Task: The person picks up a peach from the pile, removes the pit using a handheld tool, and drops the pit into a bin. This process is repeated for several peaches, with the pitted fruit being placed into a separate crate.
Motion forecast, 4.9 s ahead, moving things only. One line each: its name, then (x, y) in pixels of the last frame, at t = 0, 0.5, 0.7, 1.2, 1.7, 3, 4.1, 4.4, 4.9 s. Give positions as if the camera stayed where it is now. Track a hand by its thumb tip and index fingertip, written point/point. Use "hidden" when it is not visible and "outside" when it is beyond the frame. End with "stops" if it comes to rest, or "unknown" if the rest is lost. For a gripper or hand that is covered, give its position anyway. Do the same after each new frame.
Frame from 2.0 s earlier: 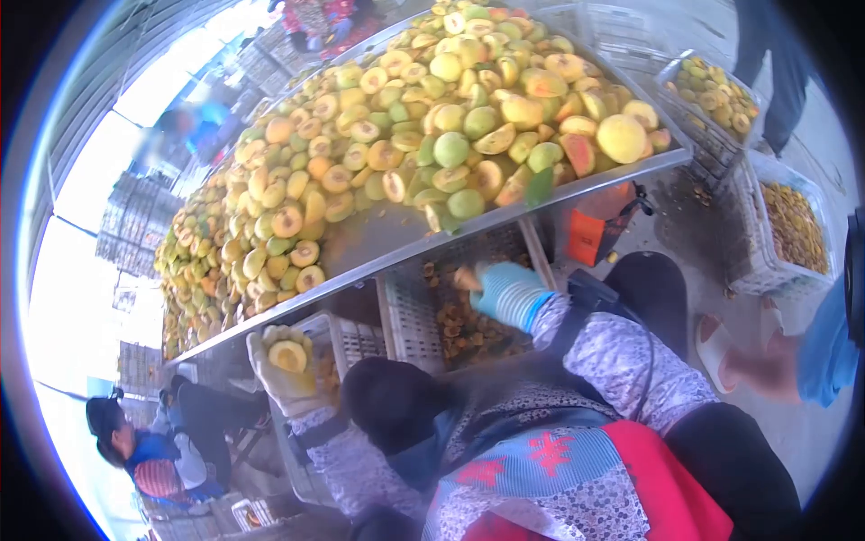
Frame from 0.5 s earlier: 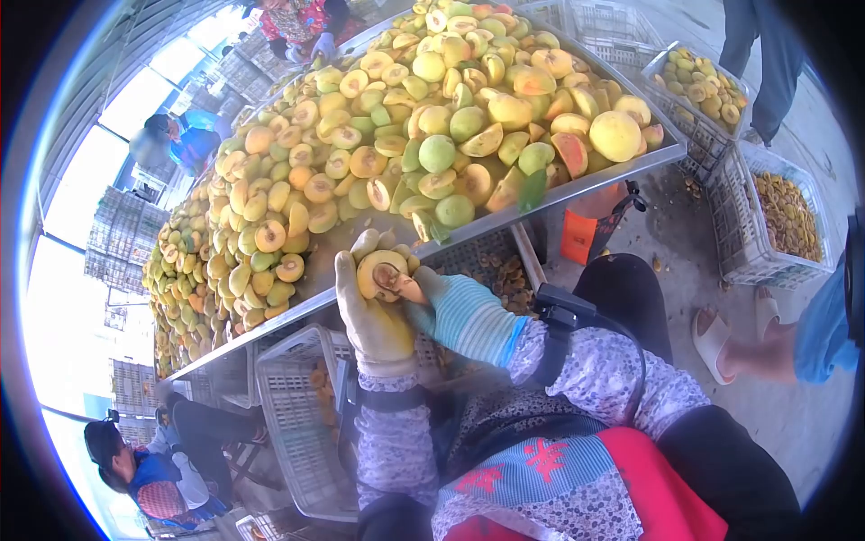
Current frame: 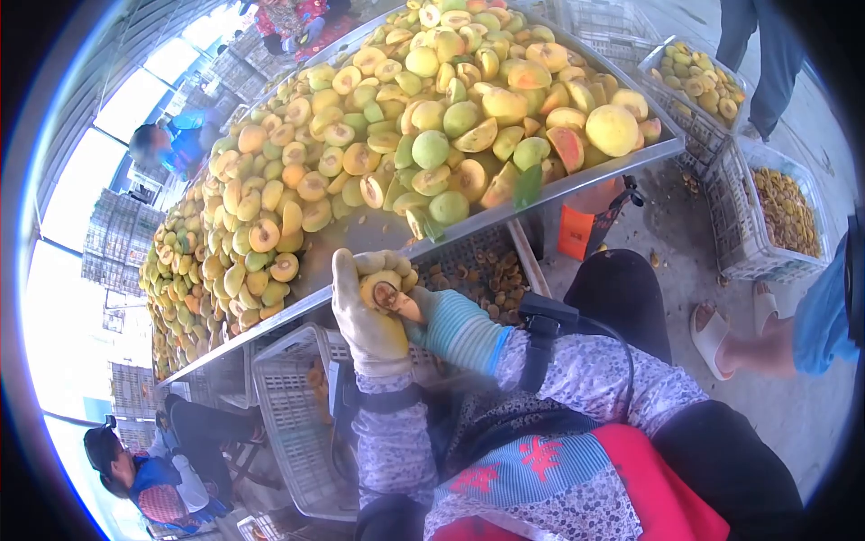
wooden-handled pitting tool: (404, 306) (406, 305) (407, 313) (411, 322) (442, 299) (421, 304) (409, 277) (411, 286) (416, 292)
yellow peach half: (381, 291) (382, 291) (384, 294) (388, 303) (273, 361) hidden hidden hidden hidden
yellow peach half: (284, 266) (284, 266) (284, 266) (284, 266) (284, 266) (312, 243) (380, 267) (384, 274) (390, 277)
left hand: (337, 257)/(377, 264) (337, 262)/(373, 268) (339, 259)/(383, 267) (353, 257)/(382, 282) (245, 344)/(262, 340) (329, 249)/(309, 230) (339, 243)/(382, 229) (347, 251)/(382, 237) (356, 251)/(391, 240)
right hand: (400, 321)/(408, 306) (408, 324)/(414, 306) (401, 333)/(400, 321) (415, 353)/(414, 363) (444, 318)/(450, 309) (421, 317)/(432, 309) (412, 291)/(422, 273) (410, 298)/(426, 290) (415, 308)/(424, 292)

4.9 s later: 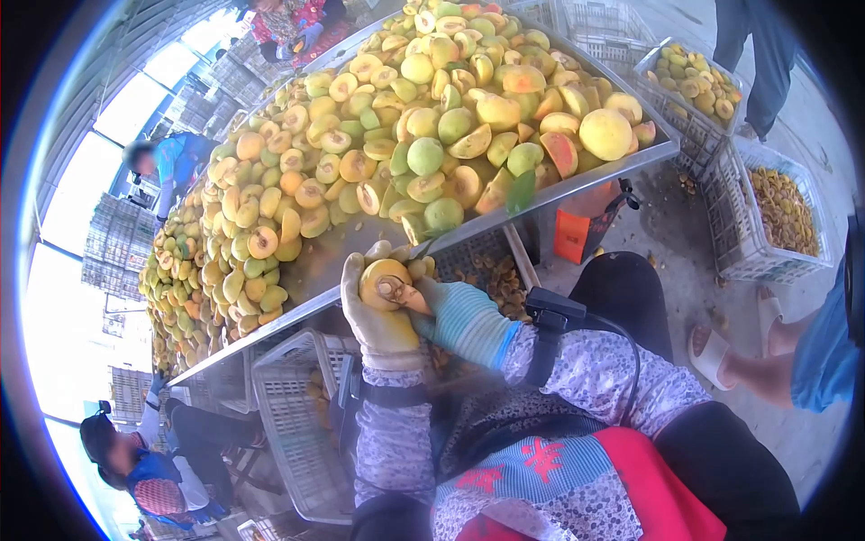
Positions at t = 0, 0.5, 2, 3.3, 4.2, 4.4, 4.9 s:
wooden-handled pitting tool: (411, 298) (428, 306) (426, 328) (445, 299) (414, 288) (406, 288) (402, 295)
yellow peach half: (385, 284) (403, 294) (406, 299) hidden hidden hidden hidden
yellow peach half: hidden hidden hidden hidden (348, 259) (371, 278) (373, 284)
left hand: (352, 258)/(386, 248) (372, 260)/(410, 261) (368, 247)/(409, 280) (262, 305)/(264, 298) (333, 232)/(335, 238) (327, 262)/(346, 242) (327, 269)/(355, 253)
right hand: (411, 314)/(420, 298) (427, 316)/(439, 308) (426, 356)/(423, 347) (450, 308)/(462, 301) (414, 308)/(418, 286) (405, 304)/(418, 285) (400, 313)/(412, 298)

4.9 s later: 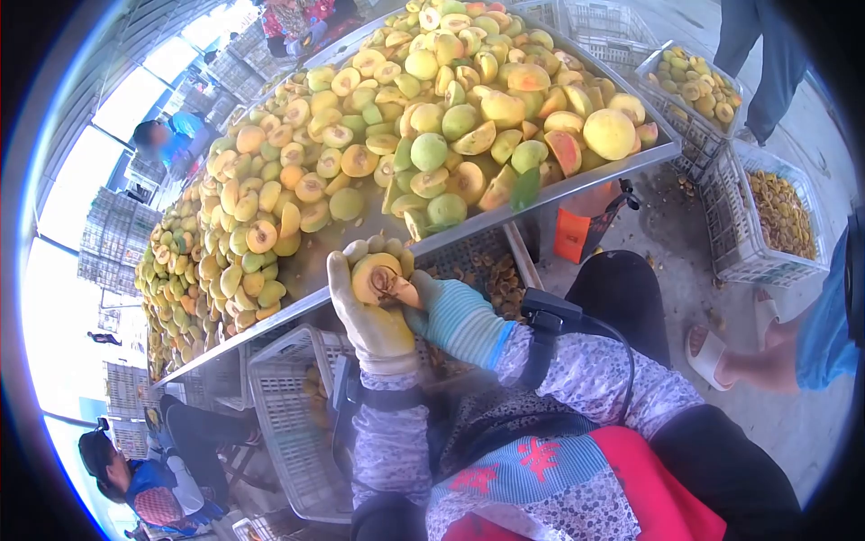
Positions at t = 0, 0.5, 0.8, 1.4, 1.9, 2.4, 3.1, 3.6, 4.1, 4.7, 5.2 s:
wooden-handled pitting tool: (404, 291) (409, 301) (412, 305) (419, 304) (422, 311) (426, 330) (439, 311) (439, 309) (413, 261) (411, 282) (414, 307)
yellow peach half: (377, 279) (385, 284) (388, 288) (397, 286) (402, 290) (412, 304) hidden hidden hidden hidden hidden
yellow-green peach half: hidden hidden hidden hidden hidden hidden hidden hidden (389, 249) (387, 269) (391, 286)
left hand: (330, 262)/(359, 247) (338, 265)/(369, 254) (339, 269)/(371, 258) (350, 269)/(384, 261) (371, 265)/(397, 265) (388, 255)/(421, 291) (254, 361)/(254, 366) (391, 185)/(386, 177) (353, 228)/(388, 216) (340, 243)/(379, 235) (355, 244)/(396, 257)
right hand: (403, 309)/(415, 294) (408, 316)/(414, 296) (407, 319)/(412, 300) (411, 318)/(420, 301) (413, 330)/(414, 318) (421, 356)/(424, 359) (449, 323)/(459, 314) (450, 320)/(458, 307) (407, 281)/(411, 258) (407, 295)/(423, 285) (403, 320)/(414, 322)

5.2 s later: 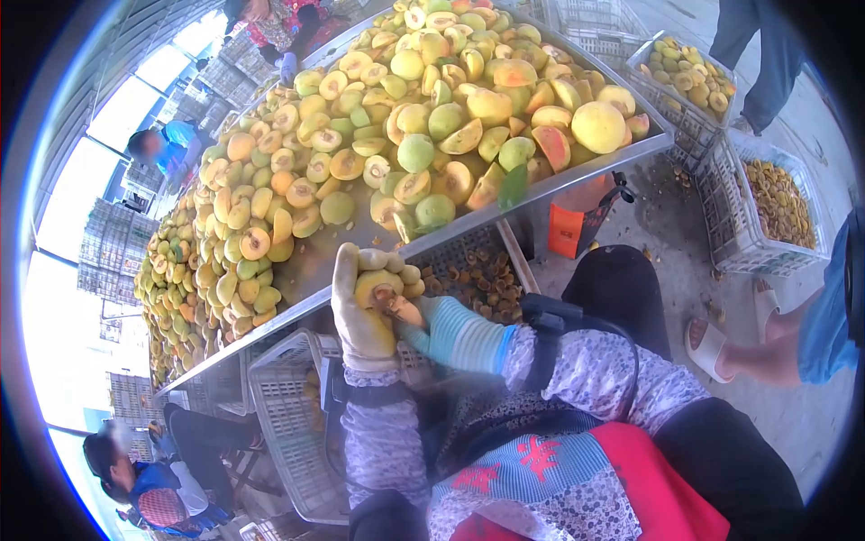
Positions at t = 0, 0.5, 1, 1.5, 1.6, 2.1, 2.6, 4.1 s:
wooden-handled pitting tool: (404, 310) (408, 319) (408, 326) (433, 304) (410, 308) (432, 275) (433, 273) (398, 300)
yellow-green peach half: (378, 291) (389, 296) (389, 305) (283, 356) (279, 363) hidden hidden hidden
yellow peach half: hidden hidden hidden hidden hidden hidden (376, 199) (373, 286)
left hand: (341, 250)/(382, 261) (355, 248)/(396, 278) (352, 255)/(375, 297) (247, 331)/(262, 332) (239, 349)/(260, 342) (244, 355)/(240, 355) (386, 211)/(383, 192) (314, 259)/(364, 261)
right hand: (393, 324)/(405, 325) (397, 336)/(405, 341) (407, 347)/(404, 364) (431, 316)/(449, 312) (413, 319)/(430, 313) (429, 281)/(453, 278) (436, 290)/(452, 276) (388, 312)/(399, 304)

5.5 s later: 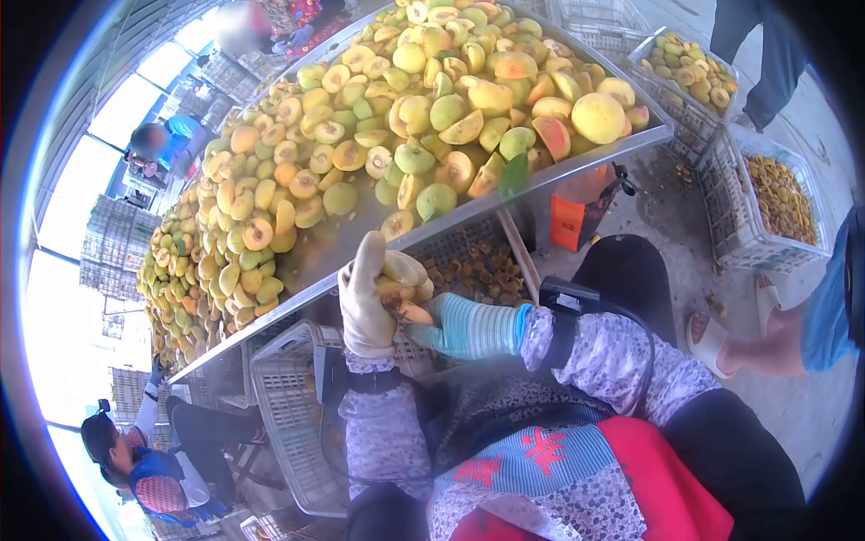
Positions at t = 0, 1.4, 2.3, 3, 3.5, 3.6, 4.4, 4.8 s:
wooden-handled pitting tool: (414, 314) (419, 248) (400, 287) (405, 281) (412, 291) (413, 292) (418, 284) (423, 287)
yellow-green peach half: hidden (368, 237) (377, 271) (386, 264) (393, 276) (397, 278) (392, 269) (402, 275)
left hand: (369, 236)/(384, 290) (350, 203)/(364, 201) (342, 234)/(378, 243) (348, 237)/(382, 233) (368, 241)/(404, 250) (381, 244)/(411, 256) (350, 240)/(389, 234) (363, 239)/(405, 241)
right hand: (404, 334)/(413, 333) (415, 263)/(424, 243) (386, 300)/(397, 303) (392, 296)/(393, 305) (403, 304)/(411, 300) (412, 302)/(423, 303) (413, 299)/(421, 295) (421, 300)/(439, 294)

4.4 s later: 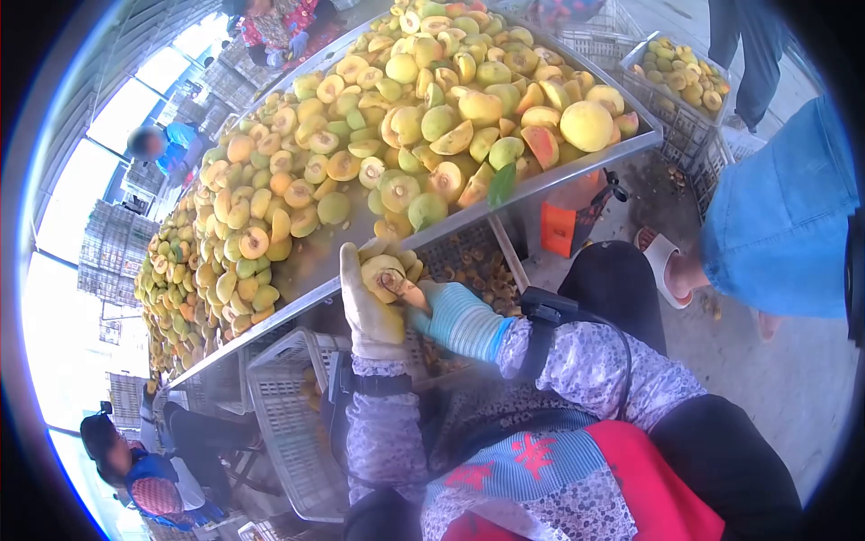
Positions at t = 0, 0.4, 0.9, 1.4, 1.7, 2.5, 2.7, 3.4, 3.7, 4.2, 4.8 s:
wooden-handled pitting tool: (409, 292) (414, 294) (411, 304) (414, 317) (435, 307) (428, 294) (410, 297) (405, 279) (401, 291) (396, 306) (397, 318)
yellow-green peach half: (384, 277) (393, 284) (397, 275) (398, 294) (282, 339) hidden hidden hidden hidden hidden hidden
orange-yellow peach half: (392, 227) (392, 227) (392, 227) (392, 227) (392, 227) (355, 229) (342, 255) (367, 281) (371, 286) (364, 297) (370, 303)
peach pit: hidden hidden hidden hidden (418, 305) (410, 286) (396, 281) hidden hidden hidden hidden
left hand: (342, 250)/(380, 244) (355, 248)/(397, 251) (358, 251)/(395, 244) (368, 246)/(397, 291) (249, 315)/(269, 307) (350, 217)/(354, 213) (325, 244)/(334, 240) (330, 261)/(353, 244) (332, 267)/(356, 244) (327, 262)/(353, 252) (347, 256)/(377, 258)
right hand: (404, 307)/(413, 303) (413, 307)/(431, 302) (399, 315)/(407, 331) (410, 343)/(416, 348) (441, 317)/(454, 311) (435, 312)/(448, 305) (409, 313)/(423, 325) (397, 282)/(412, 325) (391, 306)/(408, 300) (386, 317)/(406, 310) (381, 331)/(393, 341)

